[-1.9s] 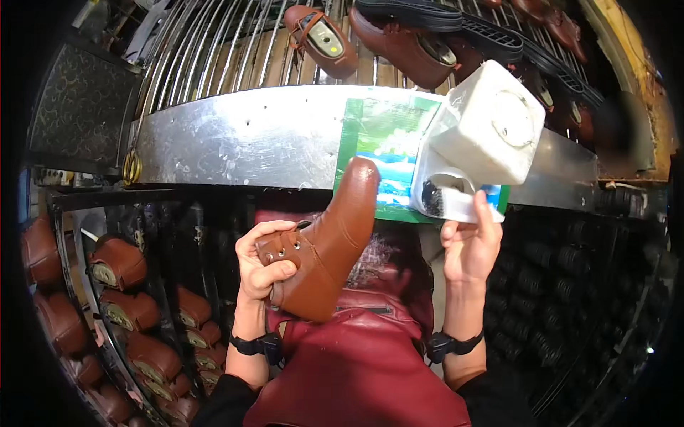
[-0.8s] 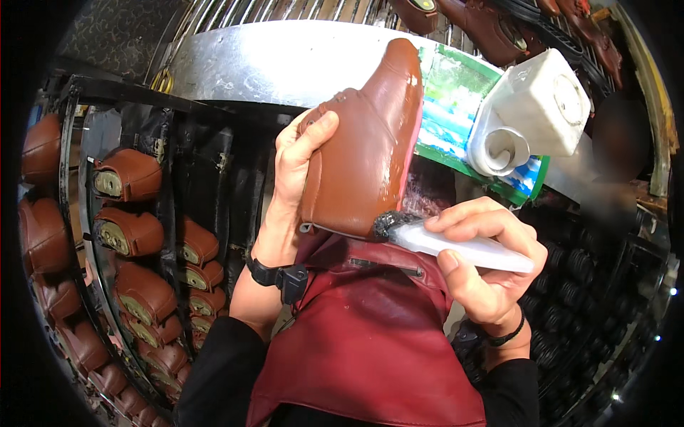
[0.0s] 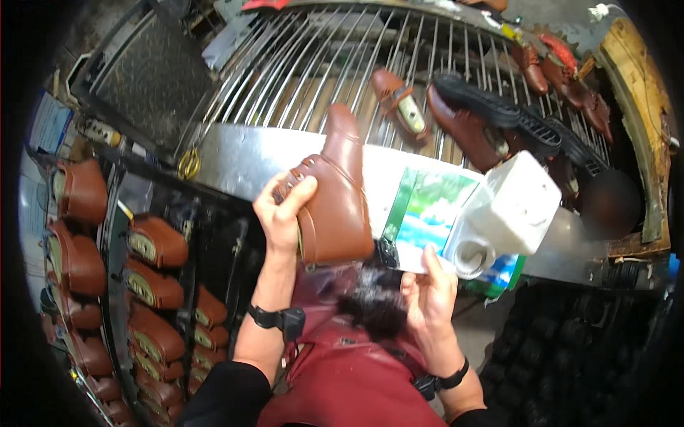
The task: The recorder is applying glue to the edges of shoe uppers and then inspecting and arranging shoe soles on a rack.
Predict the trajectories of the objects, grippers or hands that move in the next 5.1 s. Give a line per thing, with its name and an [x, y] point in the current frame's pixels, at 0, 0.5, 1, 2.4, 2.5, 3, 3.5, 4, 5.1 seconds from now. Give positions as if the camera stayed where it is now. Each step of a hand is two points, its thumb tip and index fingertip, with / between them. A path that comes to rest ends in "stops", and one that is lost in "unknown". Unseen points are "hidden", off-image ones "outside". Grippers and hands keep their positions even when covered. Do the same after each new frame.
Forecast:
white glue brush: [411, 257] [455, 238] [470, 261] [405, 220] [404, 209] [370, 363] [403, 334] [437, 235] [409, 317]
brown leather shoe upper: [333, 197] [359, 105] [373, 117] stops
brown leather shoe upper: [158, 241] [158, 241] [172, 234] [346, 273] [345, 275] [349, 272] [359, 264] [369, 187] [358, 274]
left hand: [310, 179]/[306, 166] [361, 79]/[336, 78] [154, 206]/[144, 225] [337, 267]/[338, 257] [337, 265]/[338, 255] [338, 262]/[342, 247] [342, 247]/[350, 224] [346, 219]/[358, 163] [331, 261]/[347, 242]
right hand: [432, 248]/[423, 252] [482, 236]/[469, 234] [497, 262]/[483, 258] [405, 211]/[406, 213] [405, 202]/[405, 205] [359, 369]/[366, 363] [392, 345]/[403, 329] [431, 245]/[436, 230] [414, 315]/[413, 317]

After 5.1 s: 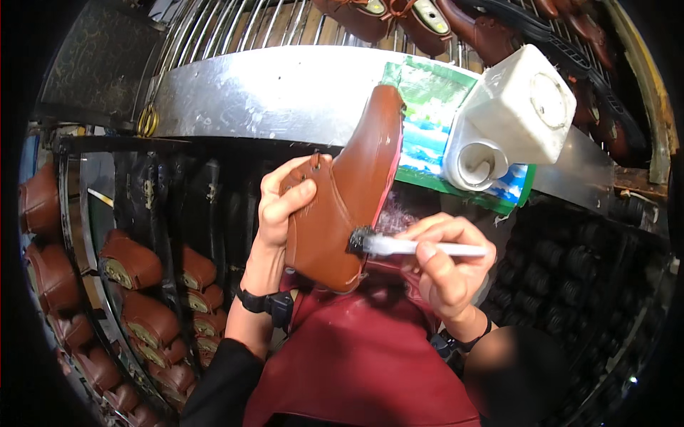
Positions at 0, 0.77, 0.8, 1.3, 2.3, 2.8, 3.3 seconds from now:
white glue brush: [415, 247] [424, 266] [424, 262] [409, 154] [476, 163] [504, 184] [488, 187]
brown leather shoe upper: [344, 197] [328, 176] [328, 176] [312, 144] [324, 5] stops
brown leather shoe upper: [131, 260] [131, 260] [131, 260] [131, 260] [131, 260] [141, 263] [333, 200]
left hand: [309, 186]/[326, 161] [289, 153]/[319, 138] [289, 156]/[319, 139] [271, 123]/[280, 107] [144, 228]/[117, 234] [133, 284]/[138, 253] [322, 186]/[318, 173]
right hand: [422, 244]/[420, 247] [411, 291]/[422, 254] [415, 287]/[425, 249] [420, 142]/[410, 153] [506, 163]/[489, 156] [517, 180]/[514, 180] [509, 186]/[499, 183]

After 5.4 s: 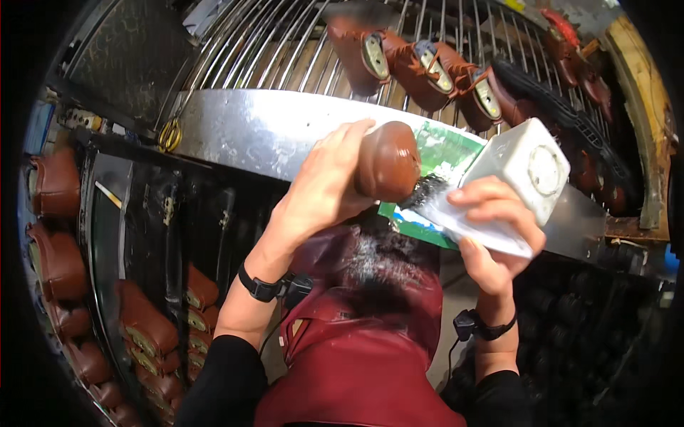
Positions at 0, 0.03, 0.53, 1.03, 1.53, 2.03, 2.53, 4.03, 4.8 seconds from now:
white glue brush: [468, 217] [465, 209] [487, 235] [476, 235] [399, 336] [424, 332] [460, 268] [503, 229] [535, 203]
brown leather shoe upper: [359, 56] [359, 56] [359, 56] [359, 56] [359, 56] [359, 56] [359, 56] [392, 71] [414, 78]
brown leather shoe upper: [385, 162] [387, 153] [373, 223] [372, 256] [363, 240] [350, 221] [360, 200] [304, 50] [304, 50]
left hand: [369, 183]/[378, 124] [367, 182]/[378, 118] [339, 234]/[336, 199] [331, 254]/[337, 225] [323, 219]/[333, 194] [315, 193]/[326, 167] [370, 219]/[360, 182] [386, 66]/[407, 56] [333, 215]/[325, 204]
right hand: [457, 241]/[468, 214] [456, 228]/[463, 205] [491, 230]/[487, 230] [499, 233]/[484, 236] [394, 339]/[402, 329] [412, 341]/[423, 322] [467, 288]/[463, 240] [523, 229]/[510, 231] [557, 214]/[545, 205]

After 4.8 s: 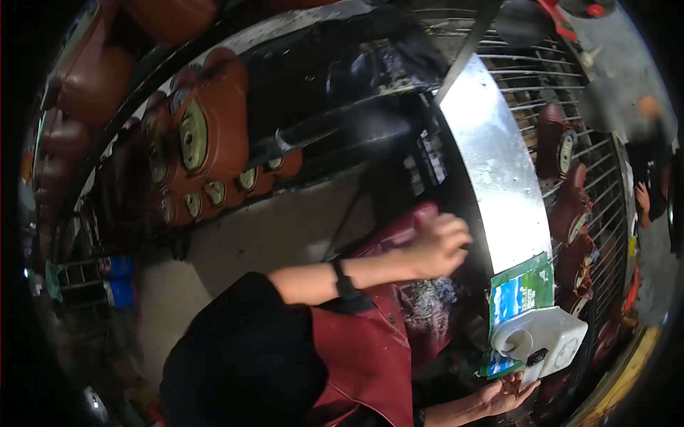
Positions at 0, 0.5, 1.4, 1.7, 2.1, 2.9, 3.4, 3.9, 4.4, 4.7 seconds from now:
white glue brush: [533, 366] [520, 361] [506, 355] [501, 325] [530, 284] [490, 361] [523, 374] [528, 330] [506, 362] [525, 355]
brown leather shoe upper: [284, 162] [254, 159] [482, 275] [469, 279] [466, 278] [471, 288] [503, 291] [545, 237] [464, 297] [464, 305]
left hand: [461, 251]/[467, 240] [253, 131]/[251, 126] [486, 266]/[502, 238] [464, 265]/[478, 266] [464, 267]/[478, 267] [473, 267]/[497, 267] [506, 263]/[532, 259] [509, 250]/[543, 217] [461, 297]/[477, 272] [466, 298]/[483, 277]
right hand: [536, 383]/[535, 373] [528, 375]/[526, 367] [513, 358]/[509, 354] [511, 330]/[505, 324] [536, 281]/[528, 280] [484, 365]/[483, 356] [514, 384]/[525, 374] [527, 333]/[532, 328] [518, 369]/[511, 364] [535, 363]/[529, 358]

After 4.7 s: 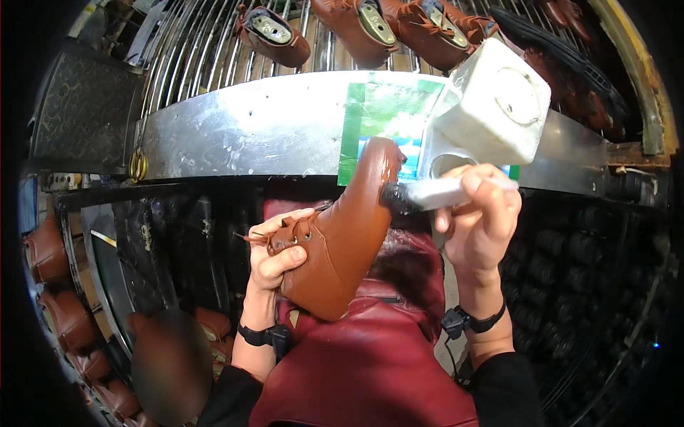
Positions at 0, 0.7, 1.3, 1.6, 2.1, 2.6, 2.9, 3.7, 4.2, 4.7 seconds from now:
white glue brush: [444, 193] [387, 296] [395, 288] [415, 165] [434, 175] [473, 185] [511, 212] [522, 155] [509, 163] [467, 190]
brown leather shoe upper: [358, 29] [358, 29] [358, 29] [358, 29] [358, 29] [381, 28] [367, 33] [398, 28] stops
brown leather shoe upper: [342, 235] [322, 209] [308, 188] [316, 192] [239, 46] [262, 54] stops
brown leather shoe upper: [212, 325] [212, 325] [212, 325] [212, 325] [212, 325] [212, 325] [212, 325] [212, 325] [223, 315] [242, 242]
left hand: [302, 254]/[307, 209] [274, 204]/[291, 187] [257, 196]/[285, 174] [255, 189]/[284, 167] [228, 28]/[209, 32] [364, 19]/[401, 11] [348, 27]/[374, 16] [323, 213]/[317, 205] [205, 306]/[202, 319] [234, 275]/[241, 250]
right hand: [475, 179]/[459, 185] [391, 305]/[387, 295] [392, 316]/[394, 262] [406, 150]/[398, 157] [455, 171]/[444, 178] [491, 192]/[484, 189] [526, 216]/[515, 216] [542, 171]/[532, 155] [532, 172]/[517, 165] [465, 186]/[472, 180]

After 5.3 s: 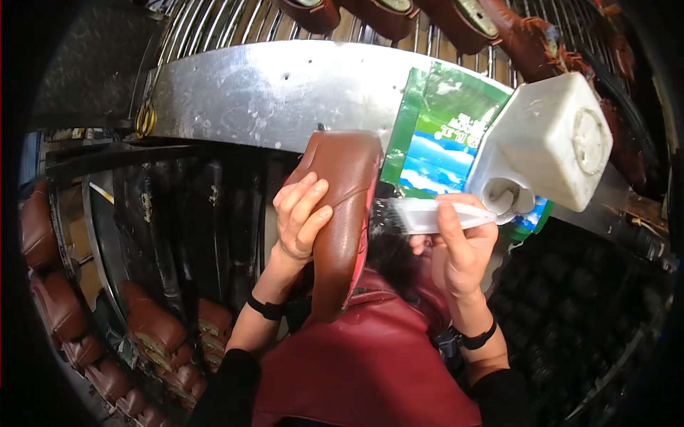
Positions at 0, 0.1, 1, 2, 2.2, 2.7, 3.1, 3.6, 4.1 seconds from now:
white glue brush: [430, 216] [413, 211] [373, 357] [466, 181] [498, 208] [512, 222] [470, 267] [429, 334] [437, 367]
brown leather shoe upper: [340, 219] [340, 218] [341, 236] [349, 106] [344, 79] [376, 234] [375, 248] [351, 246] [346, 239]
left hand: [331, 213]/[329, 208] [331, 215]/[329, 209] [335, 207]/[335, 191] [341, 162]/[334, 81] [334, 163]/[310, 86] [335, 262]/[338, 211] [324, 250]/[343, 207] [308, 215]/[328, 182] [301, 188]/[333, 175]
right hand: [446, 208]/[441, 202] [425, 199]/[421, 195] [373, 356]/[374, 351] [467, 198]/[470, 182] [505, 211]/[505, 201] [540, 218]/[522, 218] [493, 263]/[483, 264] [428, 339]/[432, 329] [421, 398]/[446, 354]

